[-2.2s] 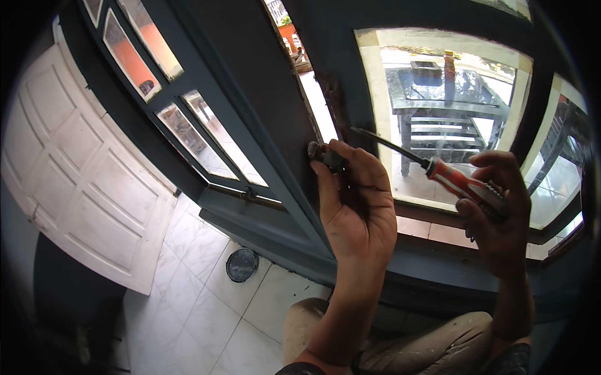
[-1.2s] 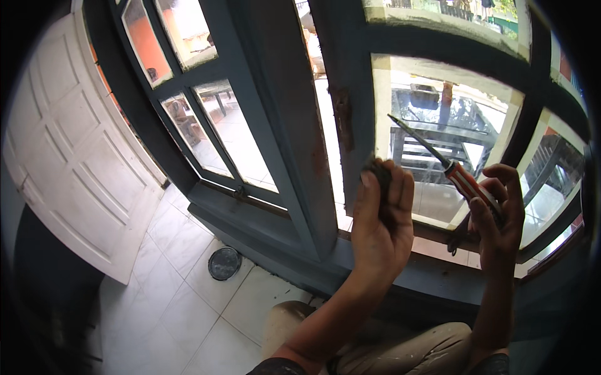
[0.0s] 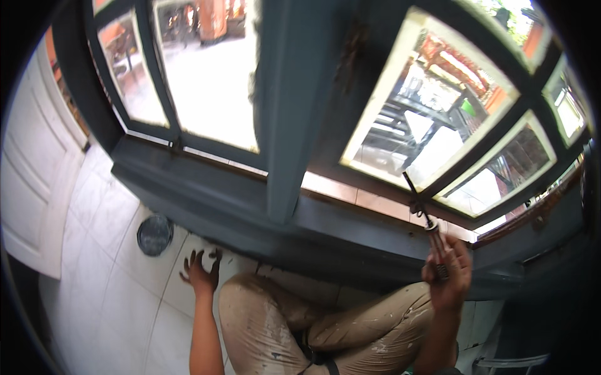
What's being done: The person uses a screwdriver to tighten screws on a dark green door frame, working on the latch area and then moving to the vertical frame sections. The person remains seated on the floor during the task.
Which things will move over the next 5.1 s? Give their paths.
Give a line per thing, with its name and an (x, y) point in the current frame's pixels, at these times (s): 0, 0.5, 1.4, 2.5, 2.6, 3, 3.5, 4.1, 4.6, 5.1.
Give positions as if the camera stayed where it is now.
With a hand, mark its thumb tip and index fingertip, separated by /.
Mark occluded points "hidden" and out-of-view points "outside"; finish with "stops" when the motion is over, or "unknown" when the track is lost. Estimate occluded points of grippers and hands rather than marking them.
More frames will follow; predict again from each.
red-handled screwdriver: (433, 232) (419, 259) (422, 260) (413, 308) (408, 295) (384, 285) (396, 303) (401, 304) (395, 306) (390, 302)
dark green glazed window sash: (146, 14) (146, 14) (146, 14) outside outside outside outside outside outside outside
left hand: (216, 262)/(202, 253) (322, 289)/(316, 272) (330, 301)/(330, 278) (257, 149)/(266, 152) (259, 153)/(266, 155) (259, 155)/(265, 155) (272, 130)/(285, 125) (230, 4)/outside (217, 16)/(222, 6) (248, 8)/(315, 18)
right hand: (450, 249)/(440, 238) (425, 279)/(407, 267) (420, 282)/(403, 271) (412, 318)/(405, 311) (406, 309)/(399, 299) (382, 302)/(373, 289) (393, 318)/(387, 306) (398, 319)/(394, 305) (393, 321)/(388, 308) (388, 318)/(383, 307)

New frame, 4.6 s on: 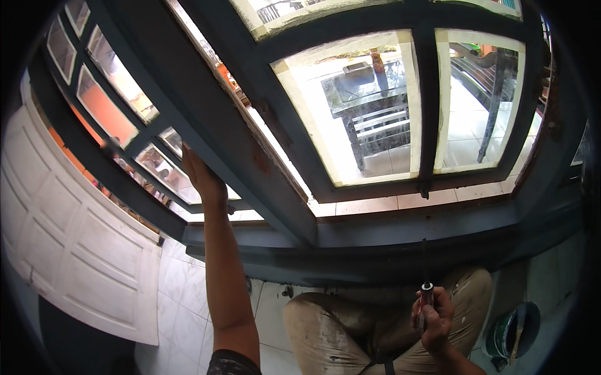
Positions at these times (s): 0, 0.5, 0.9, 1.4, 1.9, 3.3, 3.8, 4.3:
red-handled screwdriver: (427, 291) (422, 288) (403, 291) (390, 289) (295, 196) (284, 152) (287, 152) (282, 150)
dark green glazed window sash: (424, 15) (423, 14) (422, 13) (420, 10) (412, 7) (387, 2) stops
left hand: (193, 142)/(196, 127) (197, 140)/(238, 112) (195, 139)/(246, 111) (200, 134)/(252, 111) (214, 122)/(260, 110) (222, 113)/(263, 100) stops
right hand: (427, 306)/(422, 295) (423, 304)/(417, 295) (405, 306)/(399, 298) (391, 305)/(385, 295) (299, 209)/(298, 218) (282, 165)/(301, 173) (280, 163)/(302, 169) (276, 163)/(299, 167)

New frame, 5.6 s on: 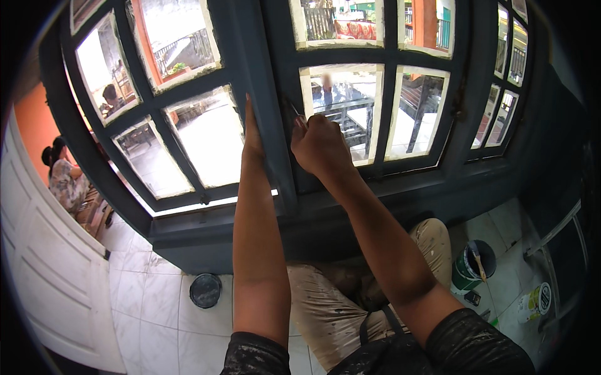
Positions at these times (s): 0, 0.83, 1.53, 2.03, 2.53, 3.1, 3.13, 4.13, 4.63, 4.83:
right hand: (298, 124)/(309, 137) (301, 127)/(309, 138) (298, 120)/(310, 136) (302, 122)/(314, 129) (302, 124)/(313, 120) (287, 123)/(293, 121) (288, 124)/(294, 122) (302, 118)/(305, 130) (295, 122)/(304, 121) (294, 125)/(301, 121)

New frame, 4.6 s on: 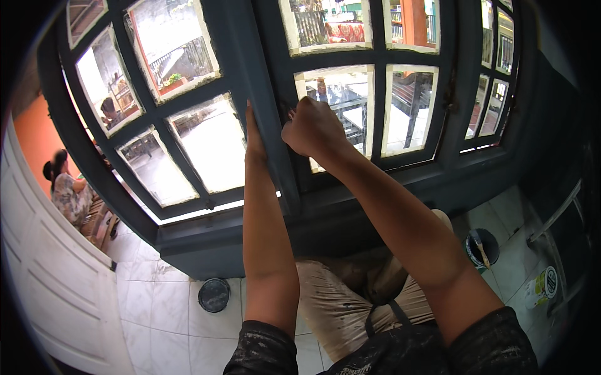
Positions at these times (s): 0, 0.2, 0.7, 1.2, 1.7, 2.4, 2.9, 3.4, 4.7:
red-handled screwdriver: (292, 114) (292, 115) (294, 122) (299, 110) (293, 107) (304, 122) (312, 133) (335, 167) (305, 131)
left hand: (245, 103)/(276, 98) (245, 104)/(277, 100) (245, 104)/(275, 100) (250, 101)/(282, 97) (246, 105)/(277, 98) (245, 105)/(277, 102) (246, 105)/(279, 102) (242, 119)/(268, 114) unknown
right hand: (293, 124)/(301, 123) (292, 127)/(299, 123) (294, 130)/(301, 126) (298, 110)/(308, 117) (294, 112)/(306, 118) (296, 136)/(300, 132) (321, 152)/(319, 142) (342, 183)/(337, 171) (312, 151)/(312, 129)

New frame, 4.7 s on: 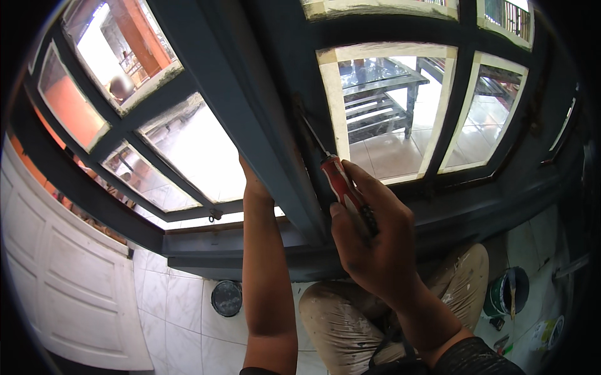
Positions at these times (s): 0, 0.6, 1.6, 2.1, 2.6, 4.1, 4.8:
red-handled screwdriver: (332, 167) (332, 166) (327, 168) (327, 163) (307, 148) hidden (323, 155)
right hand: (341, 209)/(345, 164) (338, 210)/(349, 161) (333, 212)/(342, 165) (333, 207)/(343, 159) (307, 178)/(318, 164) (319, 141)/(337, 154) (311, 136)/(316, 159)

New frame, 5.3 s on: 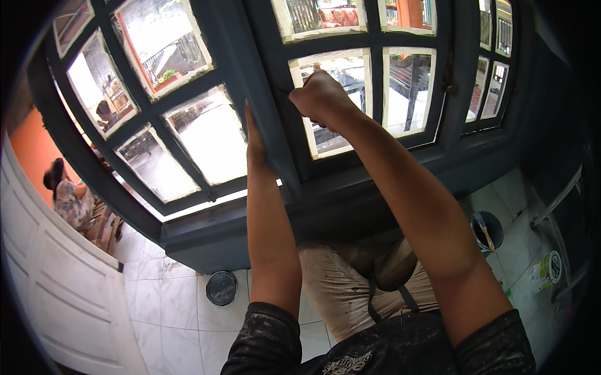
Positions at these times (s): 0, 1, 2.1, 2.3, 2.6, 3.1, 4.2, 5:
right hand: (301, 99)/(307, 103) (294, 102)/(300, 107) (302, 102)/(296, 110) (302, 108)/(297, 119) (294, 115)/(294, 129) (299, 113)/(296, 131) (301, 107)/(298, 128) (283, 101)/(289, 118)

